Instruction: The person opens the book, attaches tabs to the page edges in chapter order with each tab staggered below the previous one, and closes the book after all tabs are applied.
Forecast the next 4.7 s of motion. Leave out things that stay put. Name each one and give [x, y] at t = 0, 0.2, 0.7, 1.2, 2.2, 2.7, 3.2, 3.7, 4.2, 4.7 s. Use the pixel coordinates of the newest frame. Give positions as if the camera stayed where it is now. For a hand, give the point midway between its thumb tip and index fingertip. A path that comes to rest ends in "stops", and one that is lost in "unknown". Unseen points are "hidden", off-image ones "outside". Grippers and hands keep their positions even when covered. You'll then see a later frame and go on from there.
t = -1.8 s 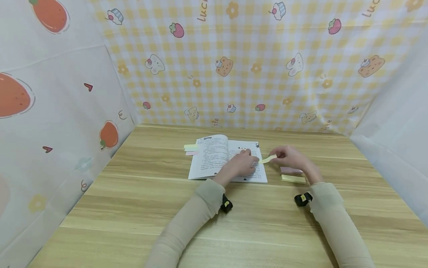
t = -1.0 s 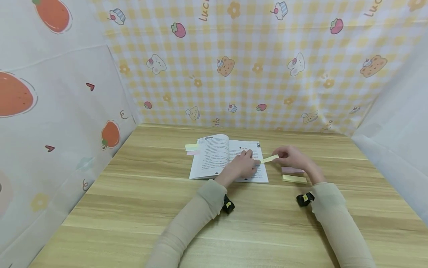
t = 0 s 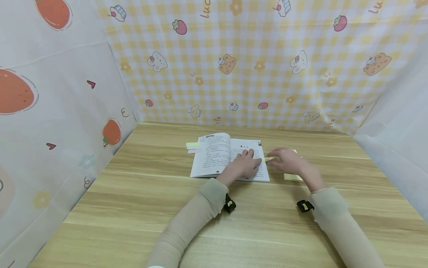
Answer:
left hand: [259, 164] [259, 164] [259, 164] [259, 164] [259, 163] [259, 165] [259, 165] [257, 161] [249, 155] [238, 153]
right hand: [266, 161] [263, 164] [261, 167] [265, 166] [261, 166] [261, 167] [262, 165] [261, 160] [261, 156] [256, 158]

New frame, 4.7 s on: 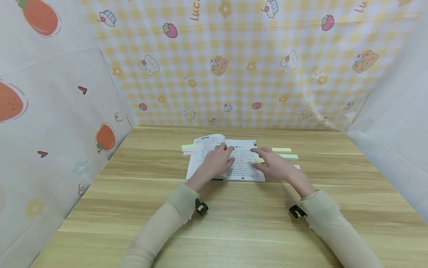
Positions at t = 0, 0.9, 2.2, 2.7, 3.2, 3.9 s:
left hand: [232, 154] [214, 153] [193, 162] [189, 171] [188, 172] [188, 164]
right hand: [250, 158] [236, 164] [217, 169] [217, 171] [220, 172] [221, 173]

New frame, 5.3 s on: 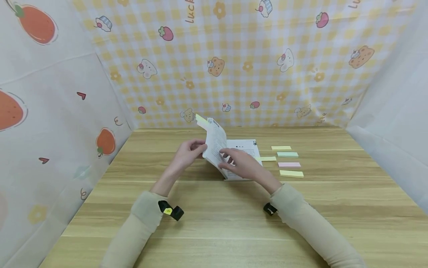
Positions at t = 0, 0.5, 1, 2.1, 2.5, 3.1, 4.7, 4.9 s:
paperback book with illustrated cover: [228, 154] [231, 152] [235, 151] [240, 152] [241, 153] [242, 156] stops
left hand: [204, 144] [214, 141] [223, 142] [238, 153] [235, 156] [229, 159] [229, 172] [228, 174]
right hand: [216, 160] [218, 154] [223, 148] [243, 144] [248, 147] [255, 160] [257, 175] [257, 174]

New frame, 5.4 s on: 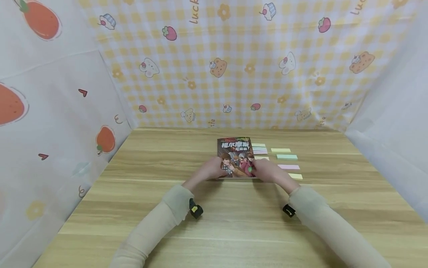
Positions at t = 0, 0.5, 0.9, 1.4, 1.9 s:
paperback book with illustrated cover: [235, 157] [228, 152] [226, 150] [227, 146] hidden
pale yellow sticky tab: [261, 158] [253, 154] [250, 151] [250, 149] hidden
left hand: [223, 173] [215, 163] [213, 156] [213, 152] unknown
right hand: [251, 172] [240, 166] [239, 163] [239, 160] unknown

